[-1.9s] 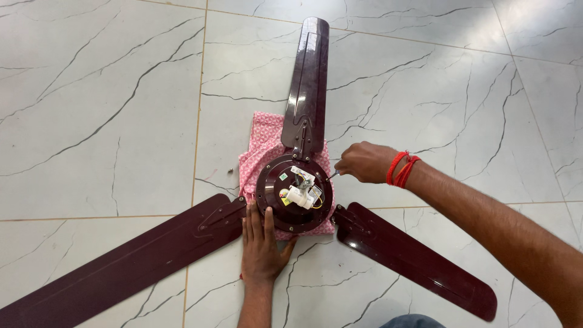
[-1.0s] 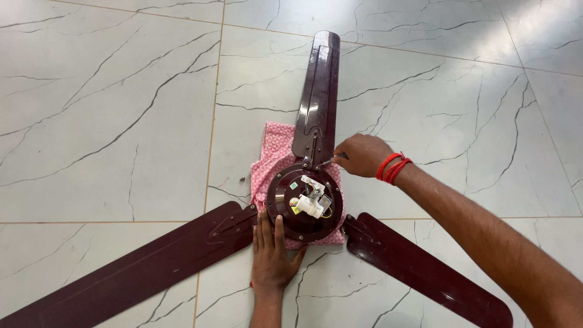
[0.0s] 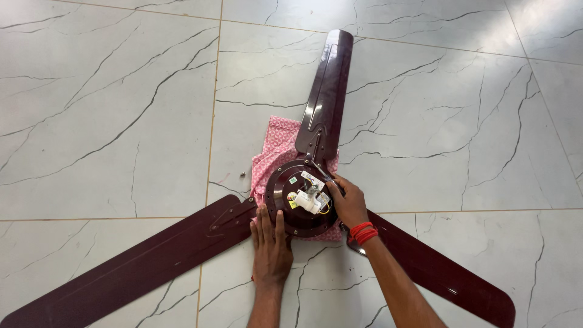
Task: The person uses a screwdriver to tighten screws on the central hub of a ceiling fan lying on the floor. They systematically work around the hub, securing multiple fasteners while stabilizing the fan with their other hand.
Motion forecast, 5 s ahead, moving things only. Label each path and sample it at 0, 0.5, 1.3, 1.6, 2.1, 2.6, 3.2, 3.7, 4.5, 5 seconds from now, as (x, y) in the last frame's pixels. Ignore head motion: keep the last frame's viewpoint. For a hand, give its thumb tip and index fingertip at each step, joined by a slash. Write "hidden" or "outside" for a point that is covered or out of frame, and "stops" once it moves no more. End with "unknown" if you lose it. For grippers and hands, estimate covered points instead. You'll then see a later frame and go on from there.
screwdriver with red cap: (327, 177) (342, 170) (338, 164) (336, 164) (332, 157) (330, 155) (329, 156) (326, 153) (332, 153) (332, 153)
left hand: (290, 234)/(278, 210) (306, 238)/(277, 210) (307, 238)/(277, 209) (305, 237)/(277, 210) (305, 234)/(278, 209) stops
right hand: (330, 184)/(331, 179) (341, 177)/(347, 170) (341, 162)/(347, 164) (336, 160)/(343, 166) (332, 152)/(354, 161) (339, 157)/(346, 159) (340, 158)/(346, 157) (334, 154)/(342, 153) (338, 152)/(346, 152) (334, 151)/(338, 148)

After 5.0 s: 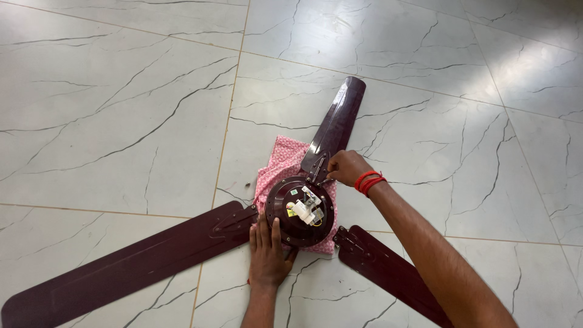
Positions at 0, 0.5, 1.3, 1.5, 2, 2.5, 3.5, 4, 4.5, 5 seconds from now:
screwdriver with red cap: (328, 179) (328, 181) (334, 170) (333, 173) (337, 178) (333, 176) (334, 173) stops
right hand: (330, 177)/(333, 174) (327, 180)/(336, 180) (329, 169)/(335, 165) (324, 170)/(338, 159) (336, 174)/(343, 166) (330, 172)/(338, 164) (331, 175)/(339, 157) (333, 177)/(344, 161) (329, 174)/(341, 155) (330, 171)/(341, 156)

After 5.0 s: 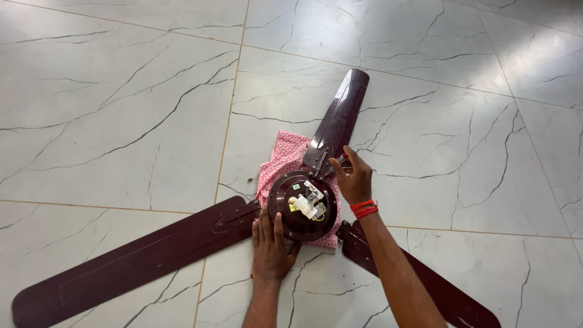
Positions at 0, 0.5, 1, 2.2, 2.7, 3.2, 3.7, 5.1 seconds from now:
screwdriver with red cap: (339, 163) (338, 162) (337, 163) (340, 167) (338, 164) (335, 159) stops
right hand: (332, 162)/(343, 147) (331, 162)/(343, 144) (333, 160)/(343, 150) (334, 163)/(351, 148) (329, 166)/(338, 149) (329, 159)/(345, 145) (319, 158)/(335, 143) (323, 160)/(329, 150)

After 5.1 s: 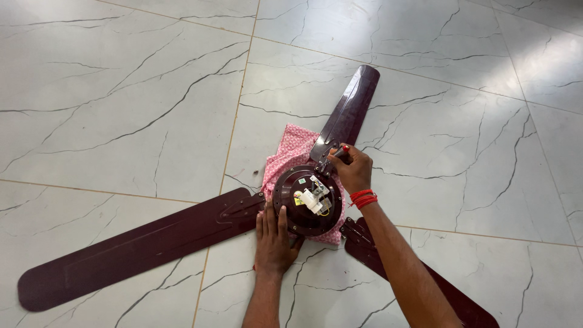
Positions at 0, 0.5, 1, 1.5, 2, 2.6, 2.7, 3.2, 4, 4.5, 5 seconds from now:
screwdriver with red cap: (337, 156) (333, 160) (329, 161) (327, 159) (327, 161) (322, 167) (323, 166) (328, 167) (332, 166) (331, 164) (327, 165)
right hand: (329, 156)/(336, 147) (336, 153)/(353, 162) (329, 158)/(343, 163) (332, 162)/(346, 160) (327, 163)/(343, 162) (330, 164)/(337, 164) (329, 165)/(337, 161) (333, 167)/(338, 164) (338, 167)/(344, 169) (335, 169)/(343, 167) (338, 162)/(342, 163)

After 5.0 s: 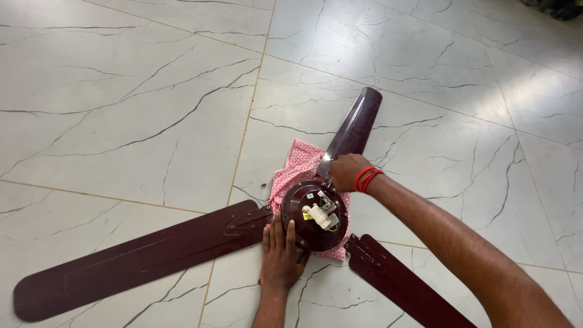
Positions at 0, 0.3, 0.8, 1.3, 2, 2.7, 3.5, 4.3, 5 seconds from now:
screwdriver with red cap: (331, 179) (338, 180) (332, 180) (330, 180) (343, 171) (347, 171) (340, 176) (344, 171) (344, 172)
right hand: (342, 177)/(346, 178) (341, 178)/(354, 182) (339, 179)/(344, 176) (333, 178)/(343, 174) (337, 168)/(345, 158) (342, 172)/(353, 158) (336, 177)/(345, 163) (344, 171)/(352, 159) (342, 171)/(350, 158)

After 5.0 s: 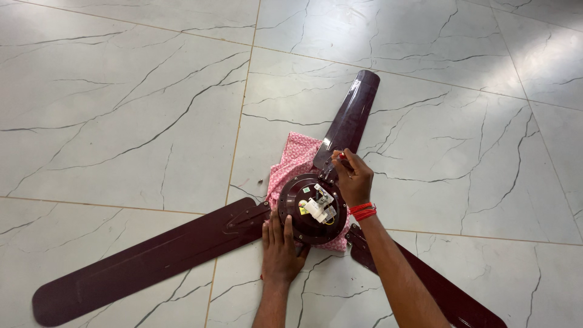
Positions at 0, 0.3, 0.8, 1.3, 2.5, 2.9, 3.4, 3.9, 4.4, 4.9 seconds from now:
screwdriver with red cap: (337, 161) (337, 162) (336, 164) (339, 161) (338, 164) (339, 162) (336, 162) (342, 165) (342, 162) (350, 169)
right hand: (335, 161)/(342, 147) (333, 162)/(340, 147) (338, 157)/(344, 149) (340, 160)/(346, 146) (336, 158)/(339, 158) (341, 159)/(341, 151) (335, 159)/(346, 149) (337, 161)/(346, 151) (344, 161)/(349, 149) (348, 168)/(355, 158)

